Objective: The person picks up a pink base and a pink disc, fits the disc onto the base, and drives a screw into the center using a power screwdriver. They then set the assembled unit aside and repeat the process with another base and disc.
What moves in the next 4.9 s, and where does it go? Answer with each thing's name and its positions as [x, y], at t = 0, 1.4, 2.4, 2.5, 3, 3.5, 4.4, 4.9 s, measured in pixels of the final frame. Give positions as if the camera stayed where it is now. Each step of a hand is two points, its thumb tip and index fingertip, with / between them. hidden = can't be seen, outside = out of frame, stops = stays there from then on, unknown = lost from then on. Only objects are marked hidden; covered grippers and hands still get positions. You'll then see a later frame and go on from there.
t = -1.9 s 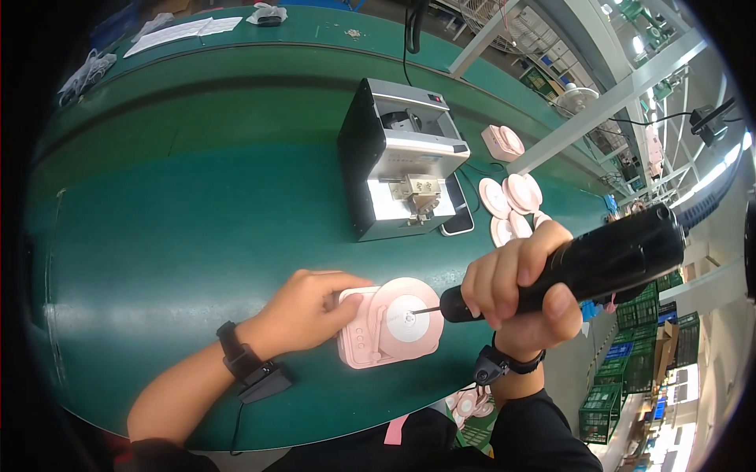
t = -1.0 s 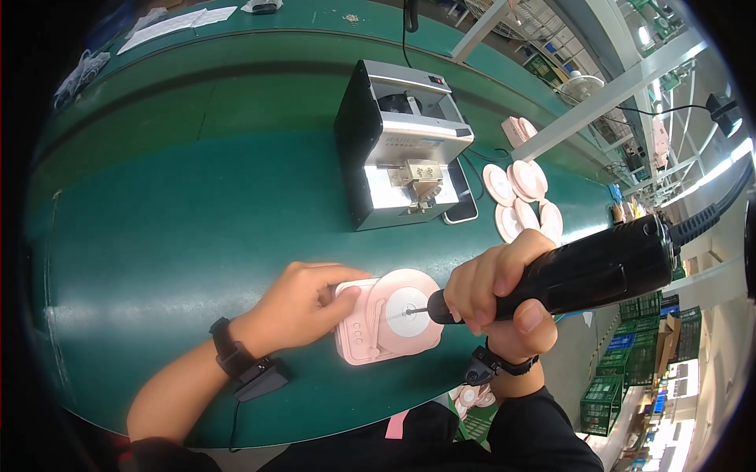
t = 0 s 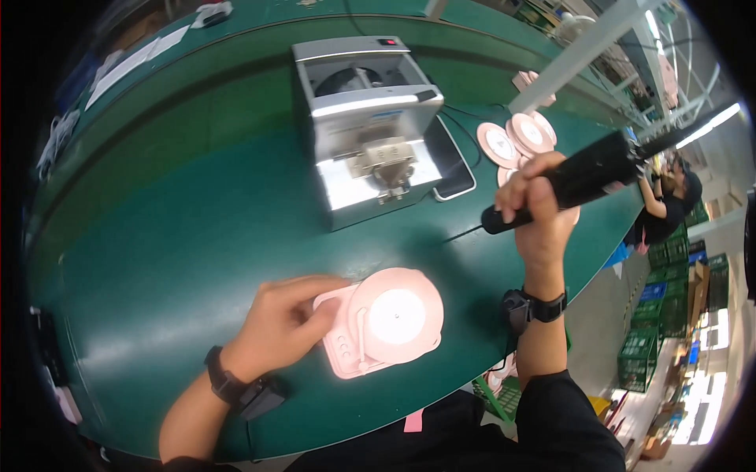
black power screwdriver: [565, 185] [552, 153] [567, 214] stops
pink base with disc fitted: [378, 322] [404, 298] [167, 124] [276, 85] stops
pink disc with white center: [537, 174] [537, 174] [537, 174] [537, 174] [537, 174] [537, 174] [537, 174] [513, 185]
left hand: [330, 305]/[344, 291] [285, 297]/[296, 285] [162, 205]/[158, 181] [159, 204]/[144, 173] [146, 202]/[136, 175] [147, 200]/[139, 175] [146, 201]/[140, 179] [152, 197]/[146, 176]
right hand: [535, 179]/[527, 169] [462, 197]/[474, 184] [535, 182]/[553, 168] [511, 184]/[539, 171] [497, 187]/[526, 176] [510, 181]/[520, 174] [502, 179]/[536, 169] [497, 208]/[518, 177]

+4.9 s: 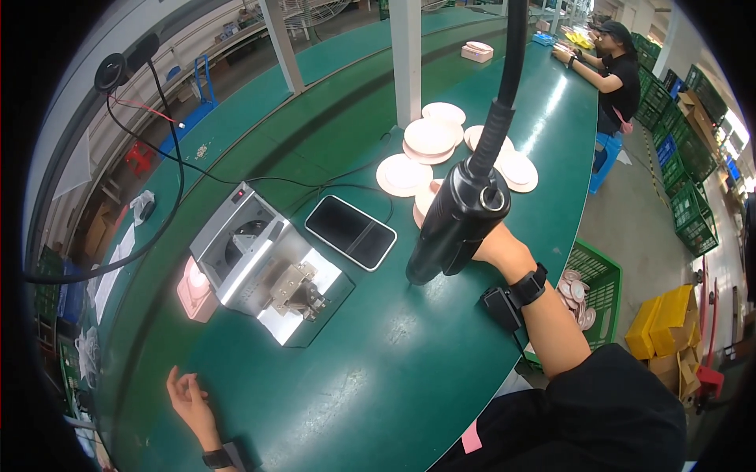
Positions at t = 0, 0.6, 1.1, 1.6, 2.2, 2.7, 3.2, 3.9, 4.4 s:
left hand: [188, 378]/[176, 365] [196, 379]/[184, 371] [218, 384]/[209, 378] [219, 387]/[213, 379] stops
right hand: [436, 226]/[433, 186] [459, 212]/[441, 180] [450, 215]/[440, 174] stops

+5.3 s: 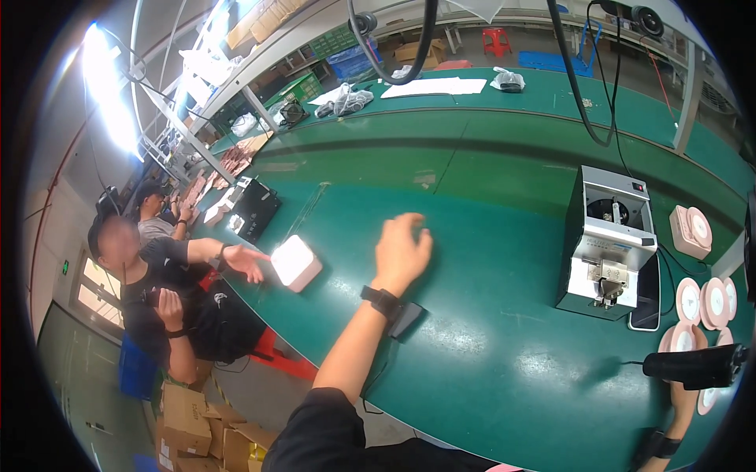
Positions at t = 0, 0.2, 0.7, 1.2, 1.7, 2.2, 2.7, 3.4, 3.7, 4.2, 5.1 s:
black power screwdriver: [696, 366] [696, 366] [696, 366] [696, 366] [696, 366] [696, 366] [696, 366] [696, 366] [696, 366] [697, 348] [696, 366]
pink base: [295, 263] [304, 261] [393, 244] [522, 310] [530, 348] [520, 357] [508, 357] [509, 356] [511, 355] [519, 360] [524, 361]
pink disc with white center: hidden hidden [716, 337] [660, 390] [591, 347] [585, 359] [534, 369] [531, 359] stops
left hand: [424, 232]/[417, 220] [353, 236]/[318, 224] [407, 237]/[373, 218] [495, 337]/[507, 284] [497, 380]/[525, 325] [488, 387]/[524, 332] [489, 386]/[528, 319] [489, 387]/[529, 316] [494, 380]/[527, 310] [507, 394]/[535, 329] [505, 398]/[537, 340]
right hand: [673, 360]/[695, 329] [681, 357]/[702, 330] [701, 352]/[722, 328] [615, 435]/[658, 410] [555, 394]/[579, 355] [595, 383]/[592, 358] [529, 397]/[516, 366] [504, 399]/[543, 337] [670, 396]/[702, 391] [672, 374]/[700, 309] [668, 362]/[673, 338]

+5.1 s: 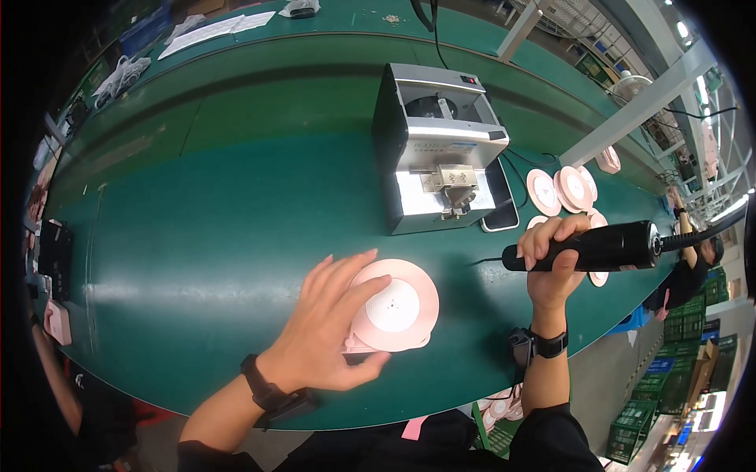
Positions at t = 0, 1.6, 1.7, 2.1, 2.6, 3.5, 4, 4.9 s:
black power screwdriver: [582, 249] hidden [586, 256] [585, 256] [598, 250] [636, 233] [603, 145] [608, 124]
left hand: [384, 355]/[388, 282] [385, 351]/[385, 278] [384, 350]/[386, 280] [382, 350]/[384, 282] [386, 348]/[384, 281] [336, 275]/[342, 258] [334, 279]/[344, 267] [329, 286]/[340, 274]

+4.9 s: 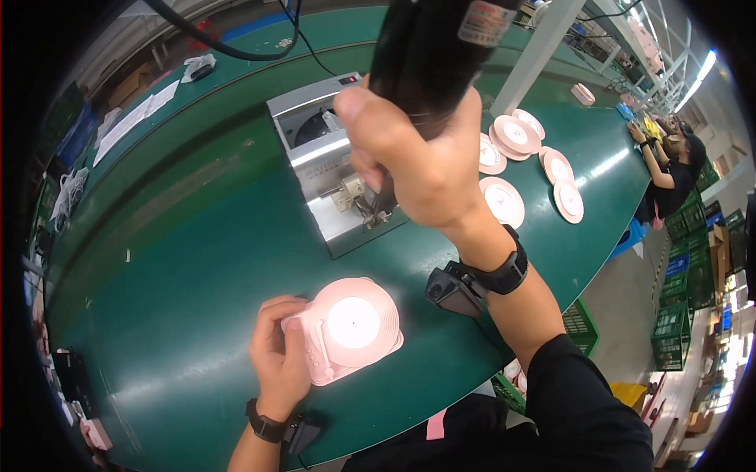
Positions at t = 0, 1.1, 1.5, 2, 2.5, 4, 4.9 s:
black power screwdriver: [428, 71] [436, 86] [443, 126] [335, 315] [334, 298] [326, 310] [375, 150]
pink base: [344, 335] [356, 331] [326, 341] [307, 356] [302, 354] [301, 361] [339, 346]
pink disc with white center: [354, 322] [365, 318] [340, 327] [321, 339] [316, 337] [309, 345] [353, 332]
left hand: [296, 321]/[301, 307] [294, 318]/[299, 306] [295, 313]/[296, 292] [302, 313]/[304, 288] [298, 314]/[302, 290] [295, 318]/[301, 296] [296, 317]/[298, 296]
right hand: [341, 101]/[370, 132] [337, 106]/[358, 120] [352, 153]/[368, 151] [312, 367]/[336, 288] [309, 362]/[341, 282] [303, 351]/[317, 302] [313, 187]/[340, 196]

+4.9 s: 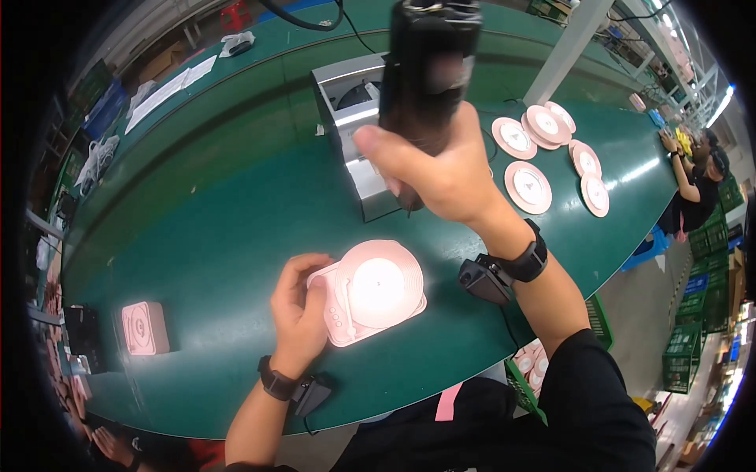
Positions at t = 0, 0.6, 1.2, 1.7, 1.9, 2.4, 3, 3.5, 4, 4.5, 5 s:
black power screwdriver: [423, 94] [424, 101] [510, 145] [526, 148] [526, 148] [526, 148] [526, 148] [526, 148] [526, 148] [488, 134] [482, 44]
pink base: [365, 296] [387, 293] [372, 296] [185, 179] stops
pink disc with white center: [380, 283] [391, 283] [373, 289] [185, 168] stops
pink base: [145, 328] [145, 328] [145, 328] [145, 328] [144, 333] [363, 305] [395, 315] [391, 314] [397, 313] [399, 312] [398, 301]
pink disc with white center: [528, 186] [528, 186] [528, 186] [528, 186] [533, 199] [518, 247] [456, 292] [433, 294] [420, 300] [419, 308] [408, 299]
left hand: [321, 279]/[325, 259] [383, 335]/[354, 266] [365, 329]/[340, 257] [142, 280]/[115, 268] [135, 314]/[121, 307] [331, 317]/[307, 262] [390, 361]/[373, 278] [384, 359]/[371, 280] [375, 360]/[361, 295] [378, 358]/[361, 307] [379, 350]/[360, 297]
right hand: [358, 138]/[381, 151] [359, 135]/[375, 137] [461, 216]/[479, 120] [509, 233]/[518, 180] [512, 232]/[520, 189] [526, 217]/[536, 230] [465, 311]/[455, 264] [446, 329]/[439, 279] [549, 192]/[549, 161] [481, 163]/[443, 136] [414, 41]/[429, 46]

